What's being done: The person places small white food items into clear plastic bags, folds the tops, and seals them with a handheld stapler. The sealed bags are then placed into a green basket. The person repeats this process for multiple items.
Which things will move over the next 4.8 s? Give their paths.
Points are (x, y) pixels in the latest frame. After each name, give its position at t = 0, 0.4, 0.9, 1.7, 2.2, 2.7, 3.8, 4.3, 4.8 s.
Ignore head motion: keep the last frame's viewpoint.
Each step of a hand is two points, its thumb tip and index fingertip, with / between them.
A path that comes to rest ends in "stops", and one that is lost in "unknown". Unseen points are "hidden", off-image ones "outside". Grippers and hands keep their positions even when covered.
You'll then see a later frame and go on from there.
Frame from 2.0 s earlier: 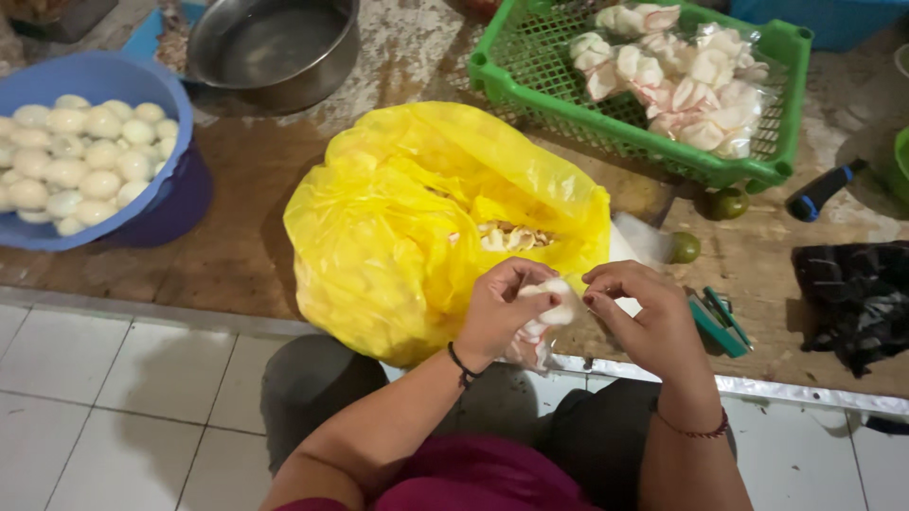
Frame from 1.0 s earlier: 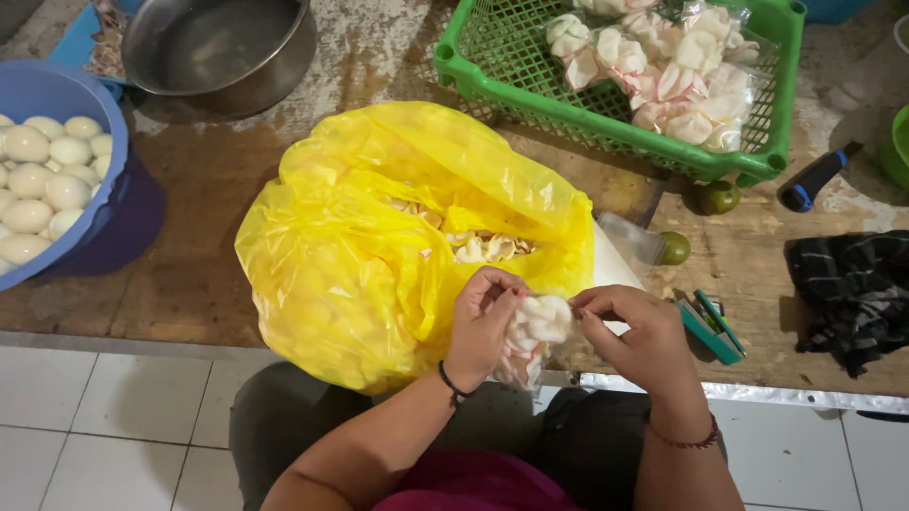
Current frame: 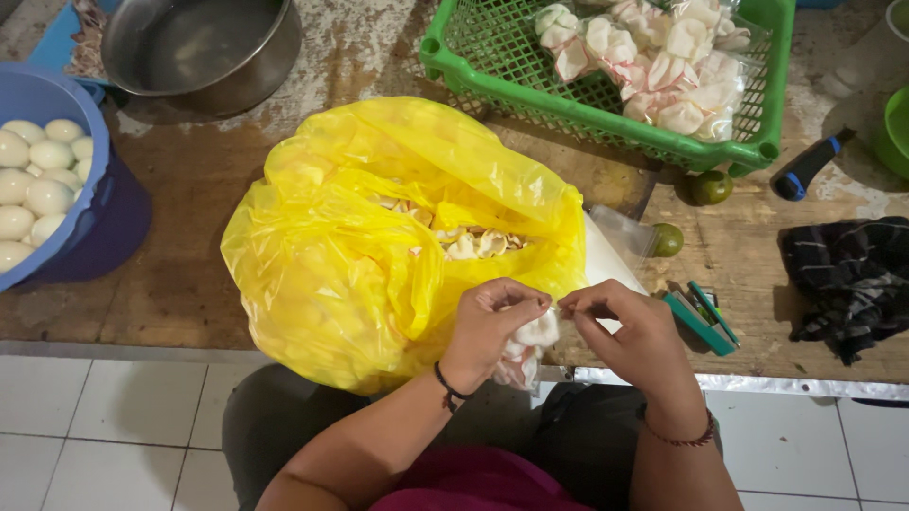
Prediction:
small clear bag of white crackers: (528, 342) (529, 340) (534, 326) (536, 317) (544, 322) (540, 324) (540, 323) (539, 326) (540, 330)
left hand: (541, 305)/(543, 300) (540, 299)/(541, 292) (531, 290)/(538, 286) (503, 284)/(516, 281) (548, 300)/(550, 276) (534, 295)/(540, 288) (523, 296)/(528, 288) stops
right hand: (575, 310)/(581, 305) (573, 314)/(560, 278) (573, 299)/(570, 281) (583, 297)/(587, 299) (582, 294)/(585, 299) (575, 301)/(575, 304) (567, 300)/(559, 286) (571, 300)/(565, 292) (577, 303)/(568, 296)

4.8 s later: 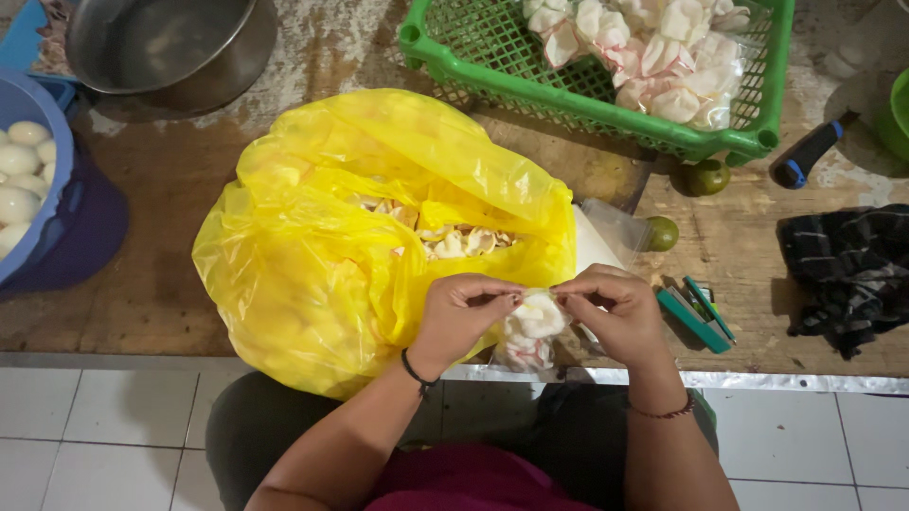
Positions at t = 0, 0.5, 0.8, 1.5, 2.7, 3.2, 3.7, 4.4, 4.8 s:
left hand: (513, 300)/(518, 291) (536, 301)/(538, 293) (535, 306)/(538, 297) (522, 298)/(525, 290) (502, 307)/(514, 302) (499, 322)/(506, 319) (517, 316)/(509, 313) (529, 320)/(524, 320) (548, 317)/(547, 306)
right hand: (569, 299)/(559, 293) (567, 300)/(559, 294) (559, 302)/(553, 292) (559, 315)/(548, 292) (572, 309)/(557, 302) (571, 309)/(558, 312) (585, 326)/(565, 317) (573, 322)/(568, 309) (563, 317)/(562, 309)

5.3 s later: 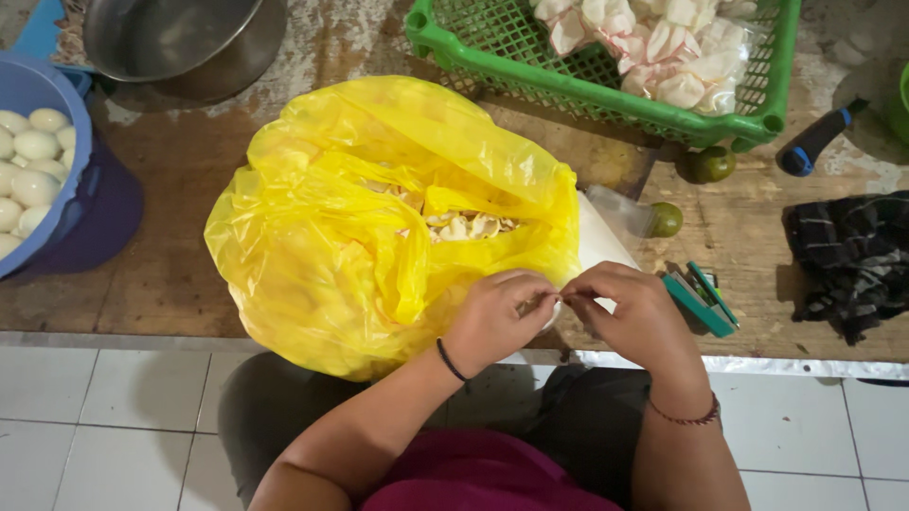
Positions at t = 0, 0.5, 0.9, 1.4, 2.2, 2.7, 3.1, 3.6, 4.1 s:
small clear bag of white crackers: (551, 312) (571, 306) (585, 297) hidden hidden hidden hidden hidden hidden
teal handheld stapler: (700, 301) (700, 301) (699, 285) (684, 327) (659, 341) (652, 339) (645, 337) (741, 289) (641, 315)
left hand: (553, 300)/(553, 291) (568, 291)/(566, 290) (578, 287)/(574, 284) (605, 303)/(602, 306) (619, 318)/(617, 319) (615, 319)/(613, 319) (615, 321)/(613, 321) (607, 310)/(605, 313) (602, 318)/(602, 304)
right hand: (573, 302)/(568, 291) (675, 266)/(686, 246) (678, 277)/(710, 252) (660, 343)/(682, 289) (653, 353)/(675, 332) (647, 354)/(669, 325) (652, 347)/(670, 327) (706, 299)/(735, 255) (621, 318)/(628, 285)

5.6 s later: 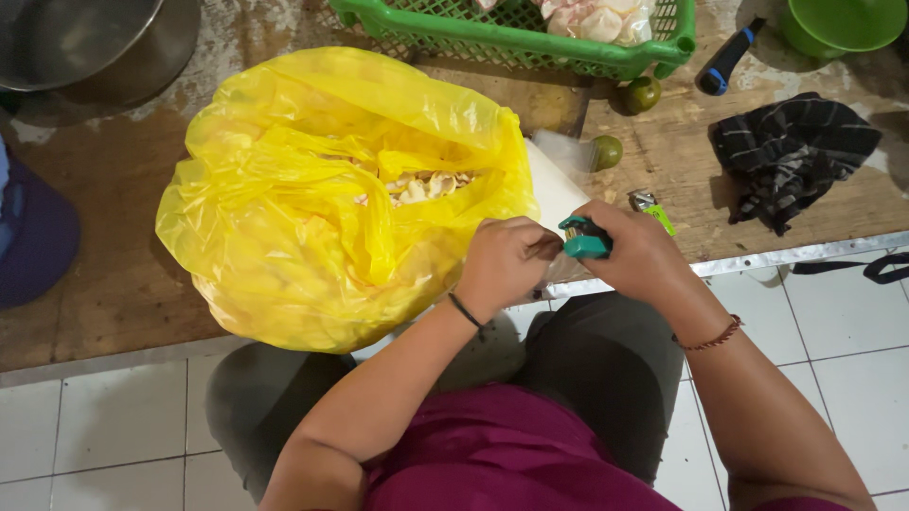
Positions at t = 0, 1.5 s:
teal handheld stapler: (587, 238) (622, 219)
right hand: (580, 253)/(577, 220) (587, 235)/(607, 217)

